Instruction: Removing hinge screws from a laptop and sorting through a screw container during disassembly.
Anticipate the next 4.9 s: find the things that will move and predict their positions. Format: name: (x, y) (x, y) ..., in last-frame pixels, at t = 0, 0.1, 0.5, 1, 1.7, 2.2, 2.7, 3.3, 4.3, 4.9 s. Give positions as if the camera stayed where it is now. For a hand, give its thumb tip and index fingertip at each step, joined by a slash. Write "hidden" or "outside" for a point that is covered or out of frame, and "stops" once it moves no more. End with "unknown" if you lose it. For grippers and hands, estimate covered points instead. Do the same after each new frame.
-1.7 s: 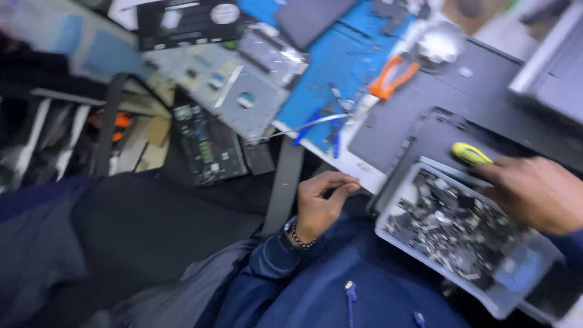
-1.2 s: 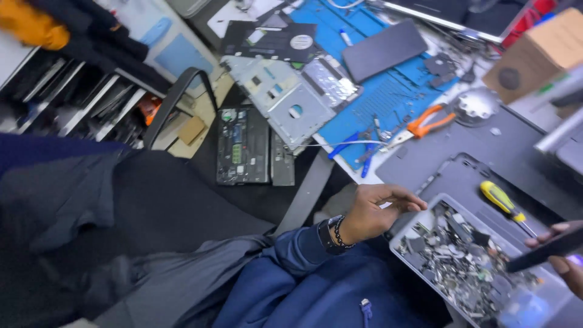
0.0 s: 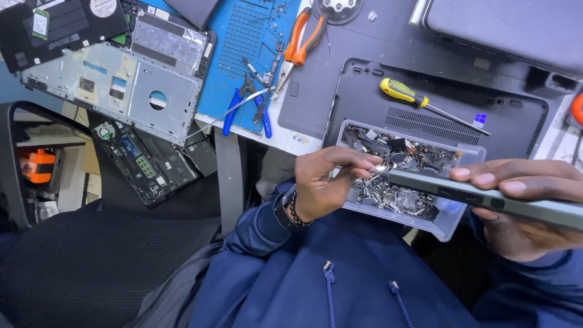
grey electric screwdriver: (487, 198) (486, 199) (482, 202) (453, 96) (391, 8) (388, 11) (388, 15) (396, 17) (388, 3) (397, 8)
left hand: (360, 165)/(369, 164) (362, 162)/(365, 163) (369, 170)/(372, 166) (327, 114)/(323, 70) (329, 88)/(336, 85) (330, 88)/(336, 84) (330, 87)/(336, 83) (374, 31)/outside outside (375, 6)/outside
right hand: (479, 202)/(506, 192) (465, 203)/(484, 196) (457, 211)/(477, 196) (430, 116)/(452, 101) (382, 37)/(392, 24) (377, 39)/(388, 24) (381, 41)/(384, 27) (388, 55)/(385, 60) (387, 53)/(382, 24) (391, 56)/(389, 38)

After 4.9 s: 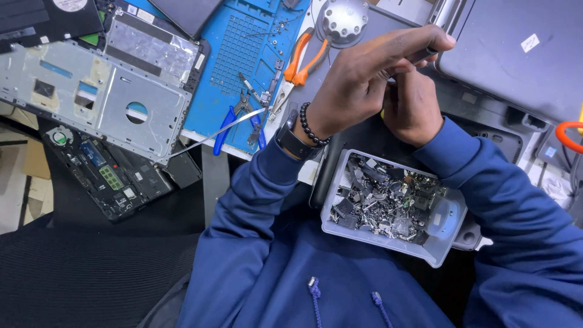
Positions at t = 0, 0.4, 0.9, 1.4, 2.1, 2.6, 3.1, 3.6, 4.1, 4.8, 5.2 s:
grey electric screwdriver: (417, 56) (417, 58) (417, 59) (418, 60) (418, 61) (418, 61) (418, 51) (430, 58) (389, 78) (324, 47) (327, 47)
yellow and black screwdriver: (400, 122) (400, 122) (400, 122) (400, 122) (400, 122) (400, 122) (400, 122) (400, 122) (400, 122) (464, 78) (428, 78)
left hand: (404, 58)/(444, 41) (398, 55)/(443, 43) (405, 54)/(445, 44) (405, 56)/(444, 44) (407, 56)/(445, 47) (404, 55)/(445, 46) (404, 55)/(434, 20) (340, 92)/(344, 70) (376, 110)/(381, 77) (330, 85)/(343, 75) (330, 86)/(344, 77)
right hand: (390, 87)/(390, 71) (391, 89)/(391, 73) (392, 89)/(392, 75) (390, 88)/(390, 74) (392, 88)/(391, 76) (391, 87)/(392, 76) (394, 85)/(388, 69) (399, 81)/(407, 63) (433, 144)/(443, 115) (421, 87)/(441, 70) (395, 85)/(408, 74)

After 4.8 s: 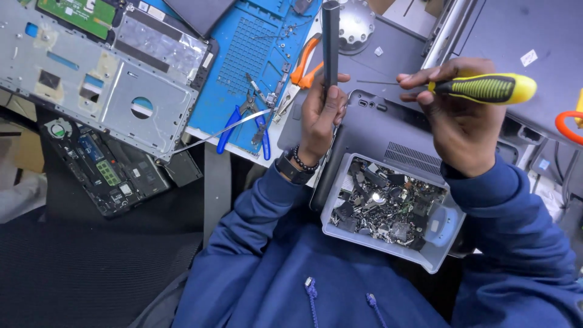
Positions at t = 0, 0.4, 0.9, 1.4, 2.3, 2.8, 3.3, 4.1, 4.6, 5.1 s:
grey electric screwdriver: (331, 53) (325, 53) (331, 65) (408, 158) (469, 237) (447, 182) (415, 103) (393, 95) (388, 92) (444, 114)
yellow and black screwdriver: (465, 88) (429, 87) (466, 99) (551, 216) (561, 264) (474, 237) (404, 215) (409, 210) (444, 261) (466, 296)
left hand: (334, 89)/(347, 81) (334, 90)/(348, 83) (359, 99)/(347, 94) (376, 169)/(368, 159) (391, 209)/(393, 205) (373, 181)/(368, 150) (365, 109)/(367, 89) (358, 107)/(360, 90) (346, 105)/(346, 89) (372, 146)/(381, 129)
right hand: (423, 95)/(442, 80) (398, 92)/(410, 82) (425, 101)/(446, 93) (507, 205)/(532, 198) (519, 251)/(543, 245) (469, 235)/(476, 226) (412, 204)/(400, 200) (411, 209)/(407, 204) (428, 248)/(446, 245) (445, 265)/(481, 279)

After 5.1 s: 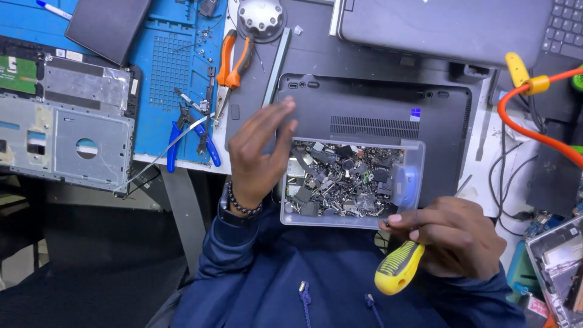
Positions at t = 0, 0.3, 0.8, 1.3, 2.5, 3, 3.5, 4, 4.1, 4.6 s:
grey electric screwdriver: (277, 68) (277, 68) (277, 68) (277, 68) (260, 86) (250, 89) (240, 151) (335, 194) (352, 185) (373, 144)
yellow and black screwdriver: (407, 255) (395, 247) (396, 239) (411, 247) (339, 204) stops
left hand: (297, 126)/(295, 107) (363, 211)/(371, 202) (363, 214)/(363, 209) (340, 204)/(345, 203) (240, 174)/(248, 170) (226, 170)/(235, 164) (221, 169)/(232, 163) (237, 170)/(242, 164) (239, 169)/(244, 164) (231, 171)/(237, 165)
right hand: (383, 228)/(416, 234) (379, 229)/(402, 227) (377, 231)/(404, 219) (378, 240)/(414, 222) (280, 97)/(272, 101) (266, 90)/(265, 95) (286, 132)/(279, 121) (358, 155)/(386, 154) (367, 152)/(393, 145) (384, 130)/(421, 119)

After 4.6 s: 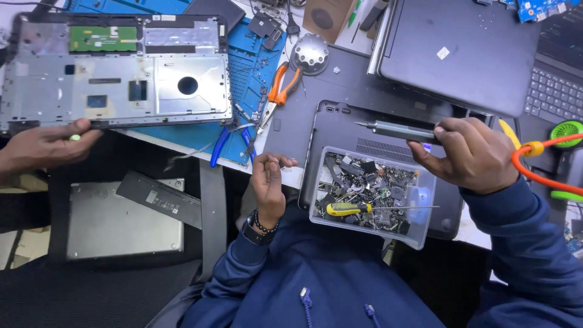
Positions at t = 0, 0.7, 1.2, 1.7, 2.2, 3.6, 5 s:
clear plastic container of screws: (372, 196) (372, 196) (372, 196) (372, 196) (356, 189) (345, 139) (345, 139)
grey electric screwdriver: (414, 134) (415, 157) (490, 261) (569, 291) (570, 276) (498, 248) (503, 240)
left hand: (274, 165)/(278, 162) (301, 177)/(306, 177) (335, 191)/(339, 191) (404, 257)/(407, 258) (407, 269)/(409, 267) (392, 228)/(389, 228) (394, 225)/(393, 223)
right hand: (409, 145)/(440, 137) (427, 174)/(444, 167) (432, 251)/(440, 231) (568, 324)/(548, 289) (526, 283)/(543, 270) (445, 265)/(471, 252) (439, 253)/(455, 244)

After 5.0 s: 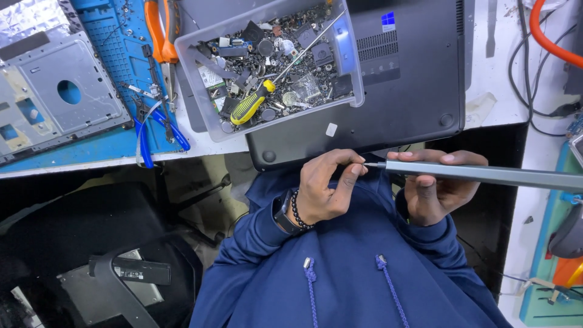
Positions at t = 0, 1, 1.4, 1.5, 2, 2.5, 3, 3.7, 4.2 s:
grey electric screwdriver: (481, 174) (479, 171) (469, 176) (457, 185) (461, 178) stops
left hand: (358, 165)/(360, 160) (315, 157)/(318, 154) stops
right hand: (424, 179)/(446, 159) (431, 165)/(455, 144) (411, 163)/(431, 151) (406, 165)/(421, 155) (407, 159)/(420, 154) stops

